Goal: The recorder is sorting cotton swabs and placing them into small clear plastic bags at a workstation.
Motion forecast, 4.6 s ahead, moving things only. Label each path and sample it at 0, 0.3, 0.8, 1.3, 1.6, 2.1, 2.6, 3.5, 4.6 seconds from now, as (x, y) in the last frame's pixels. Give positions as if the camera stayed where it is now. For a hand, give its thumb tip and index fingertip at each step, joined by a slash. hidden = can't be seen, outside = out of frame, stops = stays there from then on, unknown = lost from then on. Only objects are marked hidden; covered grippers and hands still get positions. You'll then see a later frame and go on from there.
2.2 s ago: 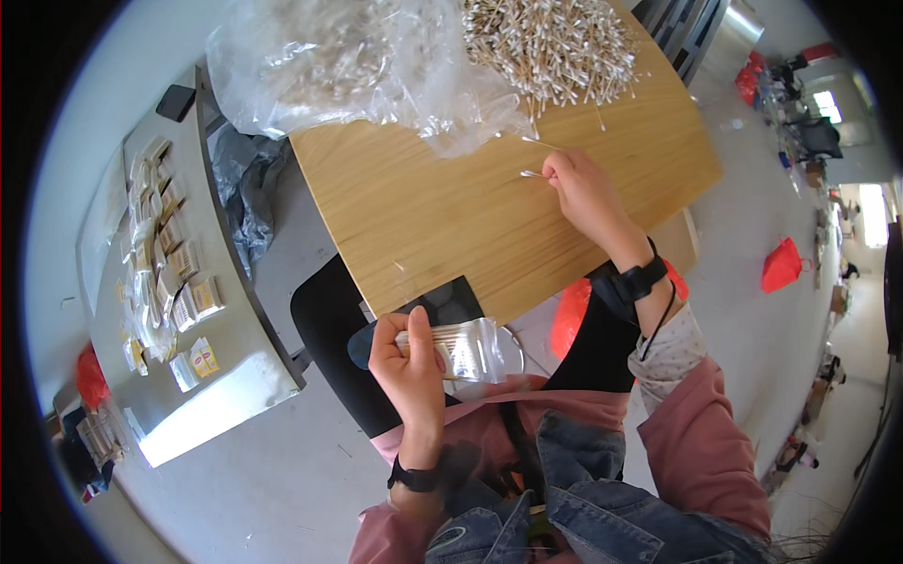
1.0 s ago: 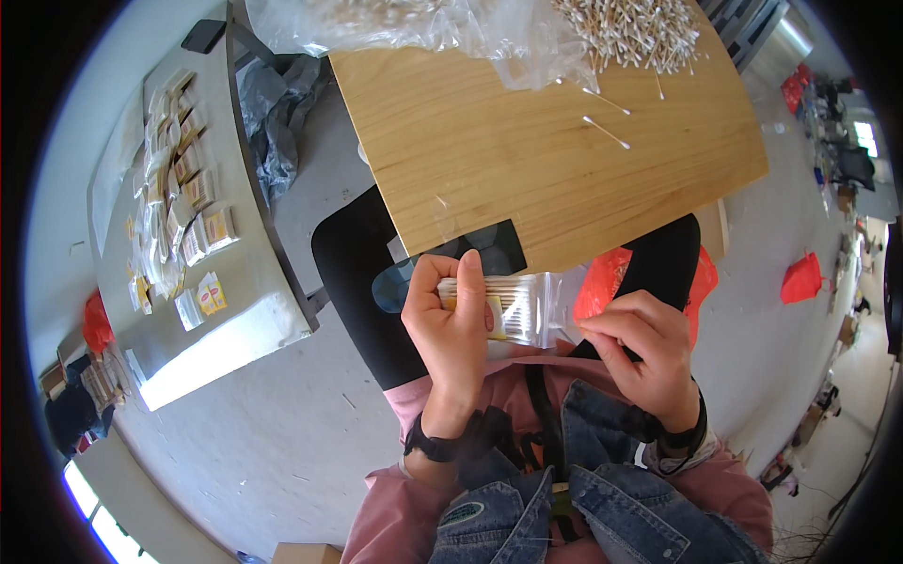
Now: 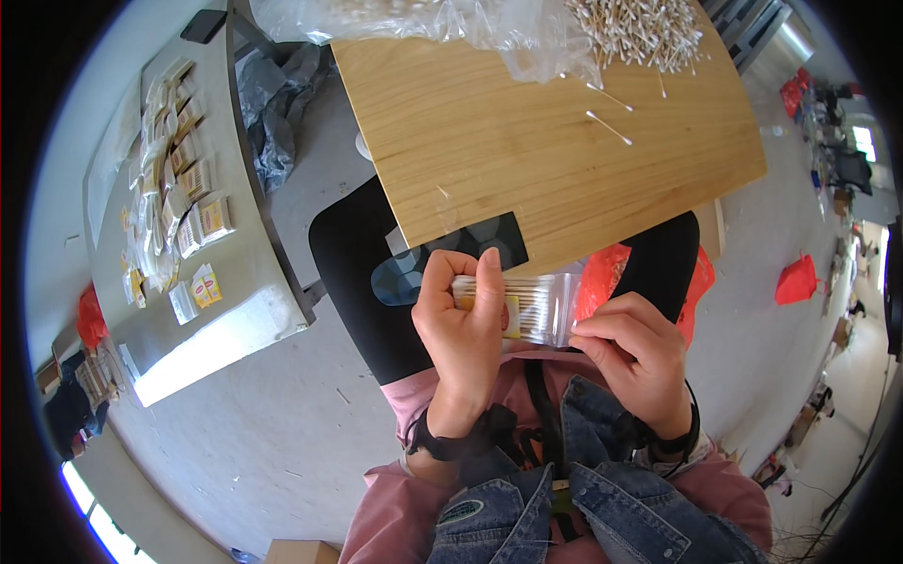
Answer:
clear bag of cotton swabs with yellow label: (516, 306) (515, 305) (522, 310) (522, 312) (527, 313) (538, 316) (560, 243) (576, 215) (574, 216)
single cotton swab: (573, 330) (580, 336) (569, 341) (563, 346) hidden hidden hidden hidden hidden
left hand: (490, 248)/(482, 279) (485, 248)/(480, 278) (497, 251)/(488, 279) (496, 250)/(489, 279) (505, 251)/(499, 280) (517, 257)/(506, 284) (551, 248)/(526, 229) (565, 228)/(570, 202) (561, 227)/(565, 209)
right hand: (575, 336)/(581, 325) (585, 351)/(587, 334) (588, 348)/(586, 339) (582, 348)/(571, 335) (577, 348)/(573, 333) (565, 341)/(581, 309) (581, 262)/(573, 235) (588, 217)/(585, 201) (590, 217)/(584, 210)

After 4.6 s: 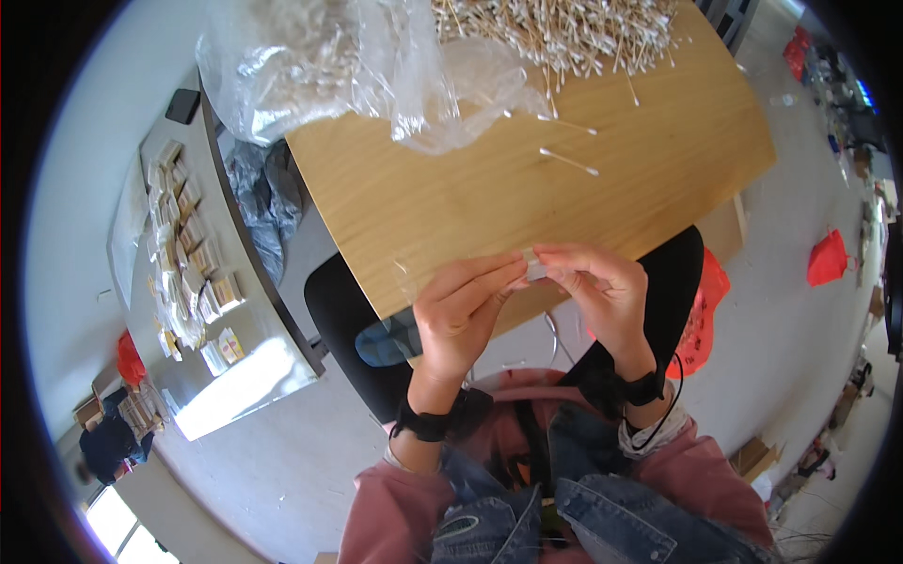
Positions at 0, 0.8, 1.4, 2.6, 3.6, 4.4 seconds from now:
clear bag of cotton swabs with yellow label: (531, 268) (507, 452) (509, 483) (525, 475) (527, 275) (528, 282)
left hand: (516, 281)/(516, 264) (477, 421)/(475, 415) (492, 427)/(532, 412) (496, 428)/(534, 425) (517, 286)/(515, 263) (518, 287)/(514, 271)
right hand: (550, 265)/(543, 259) (534, 466)/(535, 392) (499, 491)/(482, 488) (503, 486)/(495, 475) (553, 266)/(537, 257) (546, 276)/(535, 261)

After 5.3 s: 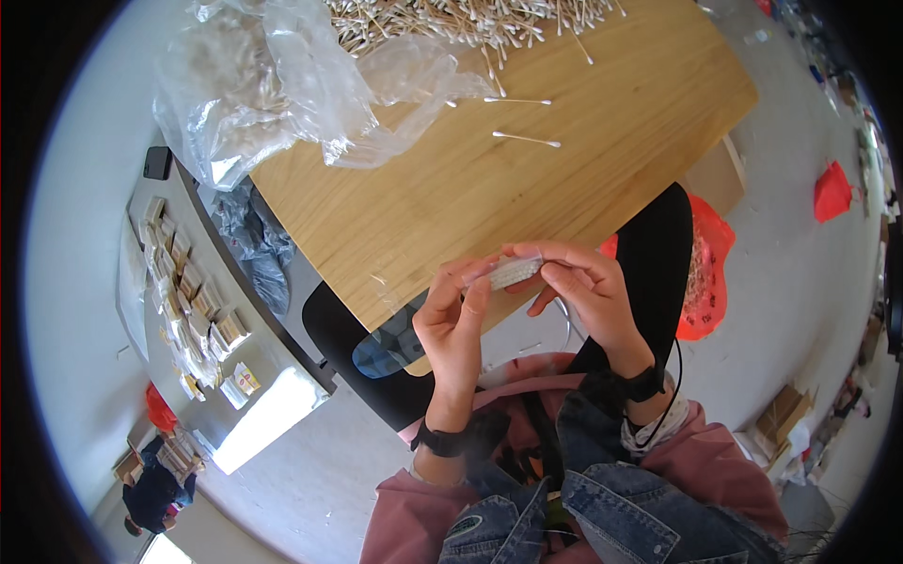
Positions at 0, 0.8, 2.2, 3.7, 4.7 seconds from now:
clear bag of cotton swabs with yellow label: (509, 272) (512, 263) (510, 259) (513, 419) (476, 480)
left hand: (487, 285)/(488, 265) (496, 276)/(488, 263) (496, 273)/(496, 262) (489, 423)/(486, 415) (463, 486)/(394, 453)
right hand: (545, 265)/(520, 249) (538, 259)/(530, 258) (524, 258)/(523, 257) (533, 416)/(525, 401) (525, 508)/(522, 507)

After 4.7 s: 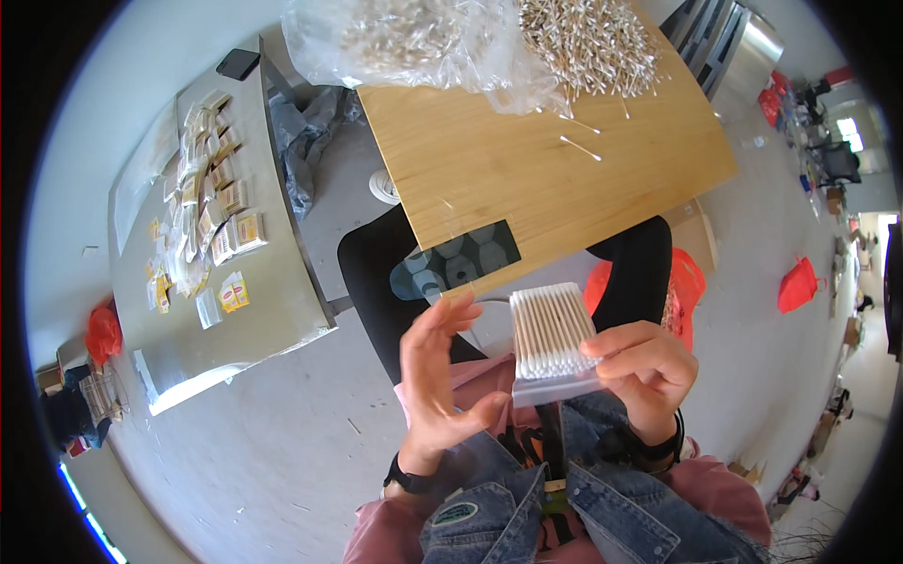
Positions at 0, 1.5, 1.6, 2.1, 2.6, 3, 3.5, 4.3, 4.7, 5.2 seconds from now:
clear bag of cotton swabs with yellow label: (553, 341) (542, 358) (543, 357) (570, 361) (565, 356) (566, 354) (570, 355) (586, 349) (589, 348) (595, 337)
left hand: (508, 389)/(465, 317) (552, 367)/(532, 334) (553, 367)/(534, 334) (560, 381)/(551, 349) (552, 393)/(554, 379) (549, 386)/(554, 375) (547, 370)/(543, 351) (547, 366)/(552, 346) (547, 367)/(558, 346) (569, 373)/(558, 336)
right hand: (598, 373)/(599, 365) (556, 363)/(554, 323) (556, 364)/(553, 322) (561, 373)/(560, 339) (578, 364)/(574, 341) (576, 361)/(576, 336) (570, 367)/(566, 332) (559, 367)/(559, 336) (563, 368)/(563, 334) (623, 336)/(602, 306)

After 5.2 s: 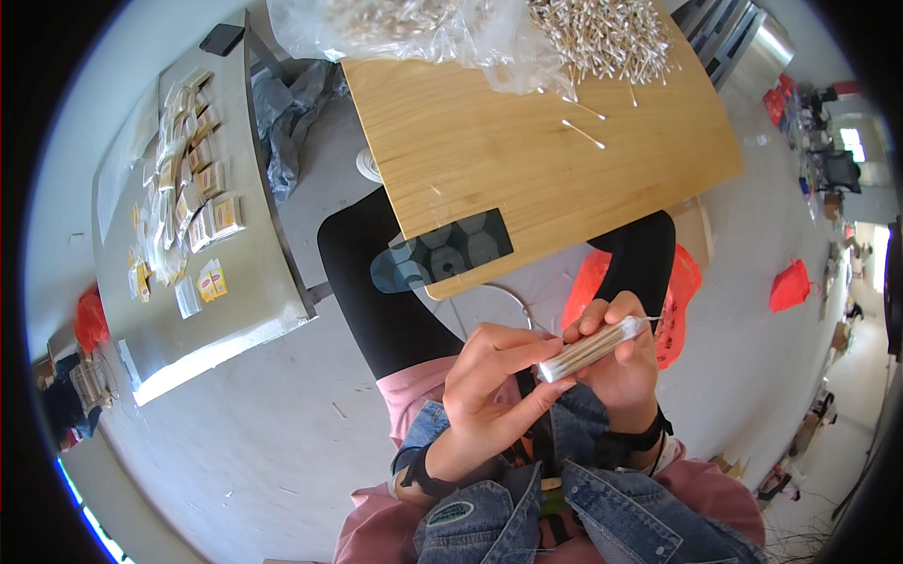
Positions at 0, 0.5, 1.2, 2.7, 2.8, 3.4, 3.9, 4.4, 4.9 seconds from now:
clear bag of cotton swabs with yellow label: (593, 348) (566, 346) (564, 234) (554, 218) (555, 218) (554, 215) (273, 233) (170, 183) (172, 171)
left hand: (562, 383)/(552, 345) (578, 360)/(560, 325) (549, 278)/(545, 241) (512, 231)/(513, 220) (513, 231)/(513, 219) (533, 237)/(533, 217) (246, 257)/(254, 258) (172, 209)/(176, 200) (187, 294)/(168, 298)
right hand: (623, 350)/(602, 315) (600, 324)/(568, 307) (569, 263)/(570, 232) (575, 218)/(541, 208) (591, 213)/(545, 206) (564, 229)/(554, 195) (566, 264)/(553, 235) (575, 282)/(567, 261) (557, 293)/(548, 279)

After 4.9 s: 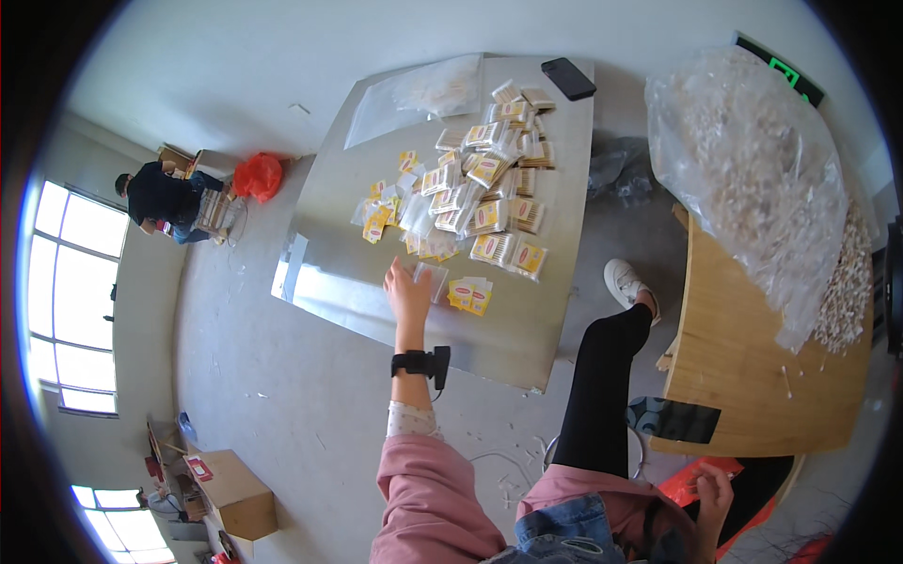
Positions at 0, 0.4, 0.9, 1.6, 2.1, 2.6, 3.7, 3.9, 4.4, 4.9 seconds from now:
small empty clear plastic bag: (432, 282) (446, 282) (575, 362) (663, 518) (682, 518) (636, 520) (647, 411) (649, 412) (662, 424) (660, 425)
small empty clear plastic bag: hidden hidden hidden hidden (680, 508) (623, 523) (671, 490) (673, 490) (697, 469) (714, 466)
left hand: (428, 265)/(408, 252) (439, 276)/(429, 277) (565, 367)/(565, 356) (654, 499)/(647, 501) (663, 515)/(654, 520) (629, 524)/(666, 487) (636, 413)/(644, 386) (632, 415)/(652, 373) (642, 435)/(676, 394) (629, 430)/(671, 399)
right hand: (704, 479)/(704, 466) (697, 486)/(698, 474) (662, 499)/(690, 447) (660, 521)/(679, 508) (679, 509)/(679, 507) (626, 528)/(630, 522) (662, 496)/(669, 478) (663, 495)/(670, 478) (688, 491)/(694, 475) (704, 484)/(710, 469)

